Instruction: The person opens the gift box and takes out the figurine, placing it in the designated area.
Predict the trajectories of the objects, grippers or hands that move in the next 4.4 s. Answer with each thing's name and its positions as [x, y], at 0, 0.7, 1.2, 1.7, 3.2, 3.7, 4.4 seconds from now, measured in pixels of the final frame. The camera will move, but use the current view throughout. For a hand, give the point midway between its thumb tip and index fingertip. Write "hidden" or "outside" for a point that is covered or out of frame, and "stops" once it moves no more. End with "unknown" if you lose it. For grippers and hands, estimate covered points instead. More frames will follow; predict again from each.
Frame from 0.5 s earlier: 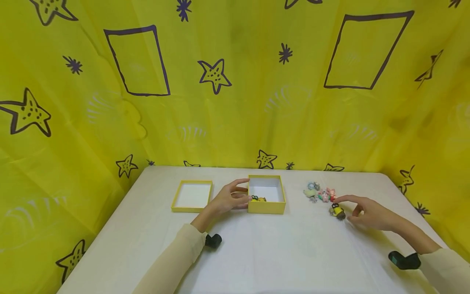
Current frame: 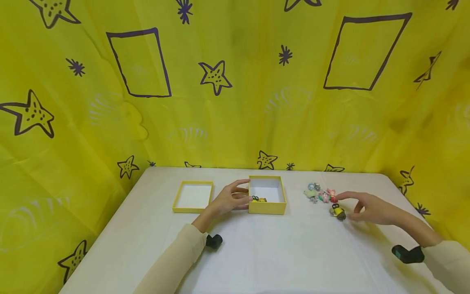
right hand: [344, 209] [334, 198] [316, 188] [298, 184] [264, 194] [265, 199] [266, 202]

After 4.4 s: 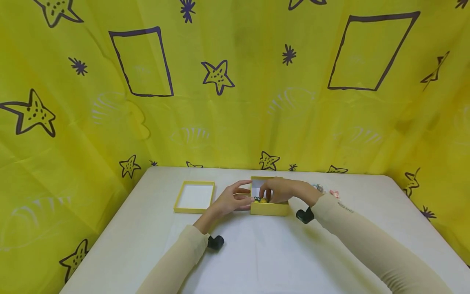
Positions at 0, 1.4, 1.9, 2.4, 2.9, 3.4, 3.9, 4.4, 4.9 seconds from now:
yellow and black minion figurine: [264, 201] [266, 196] [270, 188] [269, 185] [270, 185] [278, 185] [291, 187] [301, 189] [310, 193]
right hand: [268, 203] [270, 199] [272, 190] [274, 186] [273, 186] [282, 187] [295, 188] [305, 191] [314, 194]

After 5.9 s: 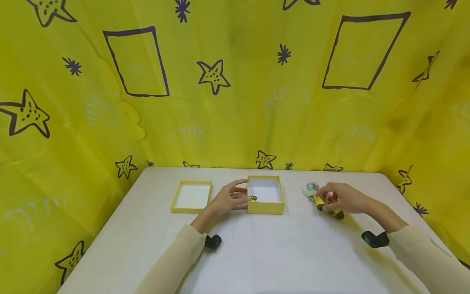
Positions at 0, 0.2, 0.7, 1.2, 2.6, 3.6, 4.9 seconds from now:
right hand: [323, 204] [324, 205] [325, 209] [325, 210] [326, 200] [320, 191] [287, 179]

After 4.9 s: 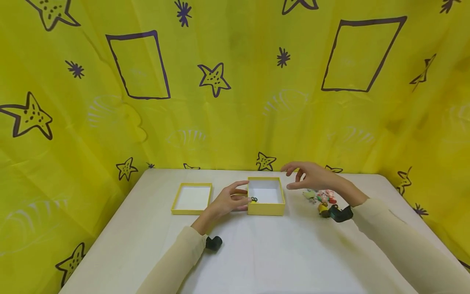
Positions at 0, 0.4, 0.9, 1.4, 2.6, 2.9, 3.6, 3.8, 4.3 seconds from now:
right hand: [288, 180] [276, 180] [266, 187] [260, 195] [257, 202] [256, 203] [257, 201] stops

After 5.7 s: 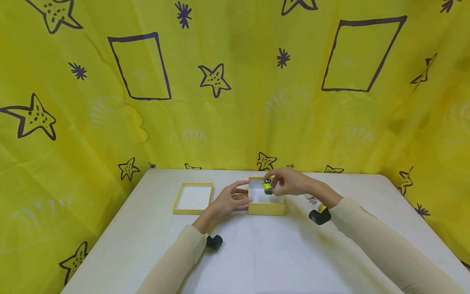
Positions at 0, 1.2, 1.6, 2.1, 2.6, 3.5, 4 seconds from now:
yellow and green minion figurine: [268, 186] [291, 186] [299, 191] [306, 199] [307, 204] [312, 208] [312, 208]
right hand: [272, 188] [296, 187] [305, 192] [311, 200] [313, 204] [316, 208] [317, 208]

